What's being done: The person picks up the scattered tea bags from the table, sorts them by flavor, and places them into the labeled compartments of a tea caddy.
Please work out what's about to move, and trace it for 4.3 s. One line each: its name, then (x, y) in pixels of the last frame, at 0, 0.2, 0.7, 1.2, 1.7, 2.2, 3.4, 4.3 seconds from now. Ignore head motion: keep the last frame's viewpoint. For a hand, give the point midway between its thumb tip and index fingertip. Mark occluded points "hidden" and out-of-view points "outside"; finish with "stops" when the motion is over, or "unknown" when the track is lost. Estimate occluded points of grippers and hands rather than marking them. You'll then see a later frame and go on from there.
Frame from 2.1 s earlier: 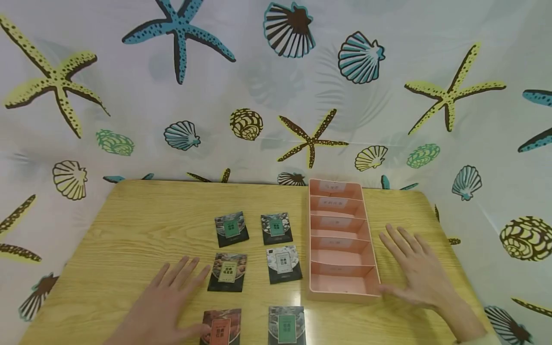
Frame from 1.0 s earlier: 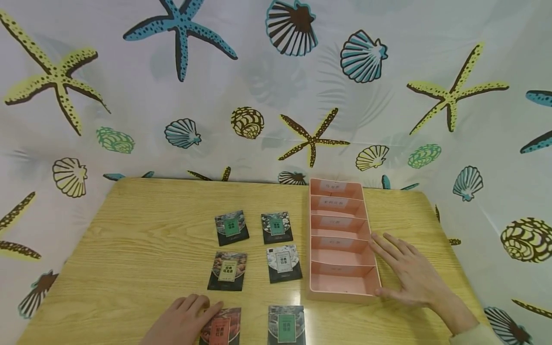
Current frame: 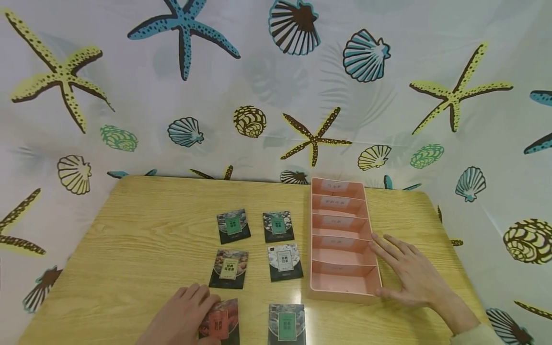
red tea bag packet: (219, 322) (221, 319) (225, 311) (242, 287) (280, 262) (314, 246) (338, 251) (331, 248)
left hand: (214, 305) (215, 300) (214, 288) (234, 267) (266, 246) (297, 230) (322, 235) (305, 248)

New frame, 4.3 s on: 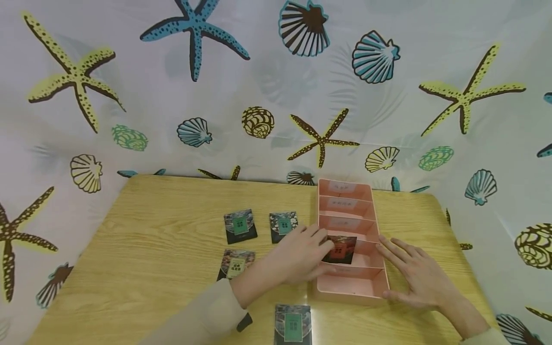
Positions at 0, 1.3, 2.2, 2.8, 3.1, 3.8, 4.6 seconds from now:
green and gray tea bag packet: (293, 327) (293, 327) (291, 323) (289, 307) (293, 296) (315, 265) (342, 274)
left hand: (312, 249) (277, 304) (275, 304) (276, 280) (279, 270) (297, 244) (322, 249)

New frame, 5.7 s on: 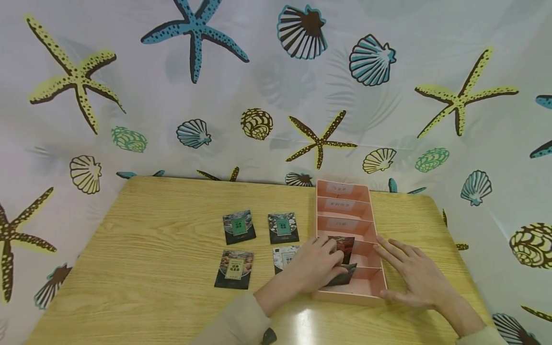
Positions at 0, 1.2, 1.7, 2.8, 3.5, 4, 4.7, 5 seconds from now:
white tea bag packet: (285, 260) (285, 260) (291, 262) (289, 249) (299, 230) (318, 216) (338, 219) (337, 227)
left hand: (322, 256) (283, 247) (281, 248) (281, 233) (290, 214) (307, 202) (326, 204) (326, 210)

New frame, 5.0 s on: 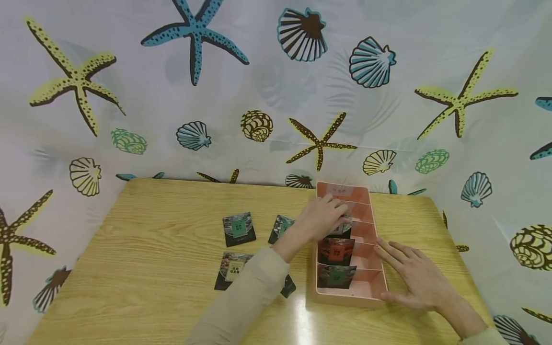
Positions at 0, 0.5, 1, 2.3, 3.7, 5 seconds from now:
green floral tea bag packet: (281, 228) (281, 228) (281, 228) (288, 233) (289, 224) (313, 198)
left hand: (326, 211) (321, 220) (301, 210) (281, 222) (280, 207) (299, 186)

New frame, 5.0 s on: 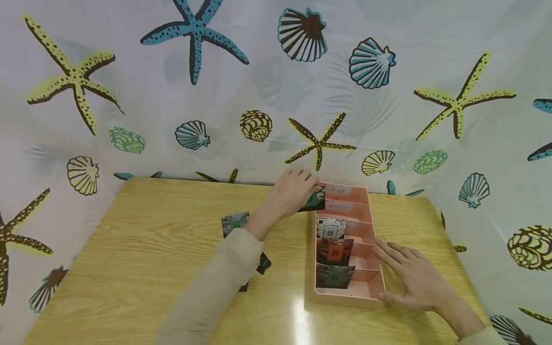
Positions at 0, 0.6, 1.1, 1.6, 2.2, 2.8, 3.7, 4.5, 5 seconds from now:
green floral tea bag packet: (312, 198) (329, 201) (332, 204) (336, 211) stops
left hand: (298, 186) (312, 187) (316, 190) (315, 201) (308, 204) (284, 214) (241, 248) (230, 257) (232, 256)

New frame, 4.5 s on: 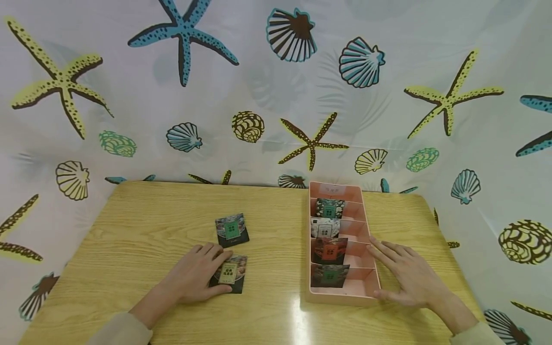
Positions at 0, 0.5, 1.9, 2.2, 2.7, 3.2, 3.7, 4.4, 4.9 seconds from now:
yellow tea bag packet: (229, 274) (230, 274) (252, 256) (262, 244) (283, 225) (295, 209) (307, 199) (319, 184) (324, 186)
left hand: (225, 259) (226, 258) (243, 241) (251, 229) (269, 212) (279, 198) (291, 189) (302, 178) (306, 180)

